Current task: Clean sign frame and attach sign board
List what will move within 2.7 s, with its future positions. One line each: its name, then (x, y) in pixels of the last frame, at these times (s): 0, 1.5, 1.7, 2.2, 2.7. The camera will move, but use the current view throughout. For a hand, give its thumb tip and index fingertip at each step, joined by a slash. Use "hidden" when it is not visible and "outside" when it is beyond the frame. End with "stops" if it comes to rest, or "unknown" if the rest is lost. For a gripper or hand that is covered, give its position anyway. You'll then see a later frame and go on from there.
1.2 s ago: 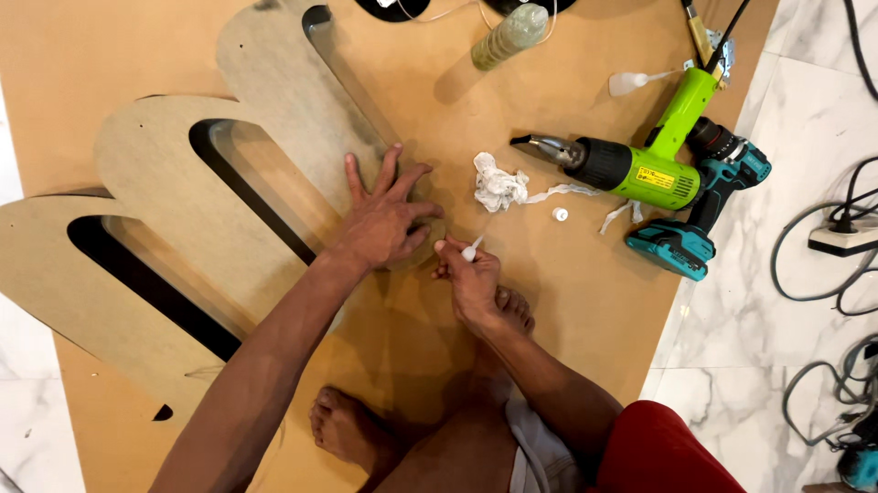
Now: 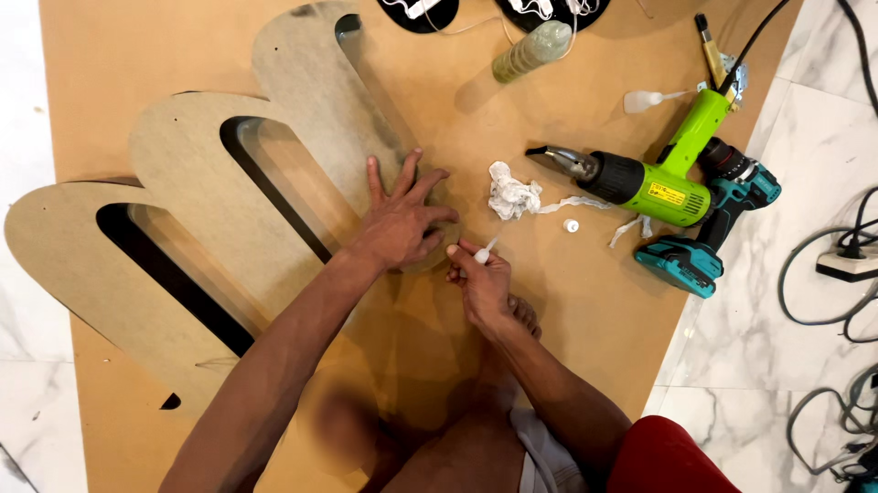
small white glue bottle: (481, 255) (475, 241) (463, 208) (438, 172) (439, 175)
left hand: (442, 234)/(454, 221) (405, 276)/(399, 215) (404, 274)/(399, 213) (404, 276)/(394, 213) (398, 163)/(405, 157)
right hand: (449, 248)/(457, 241) (441, 243)/(453, 219) (434, 211)/(438, 194) (407, 179)/(416, 161) (410, 177)/(417, 165)

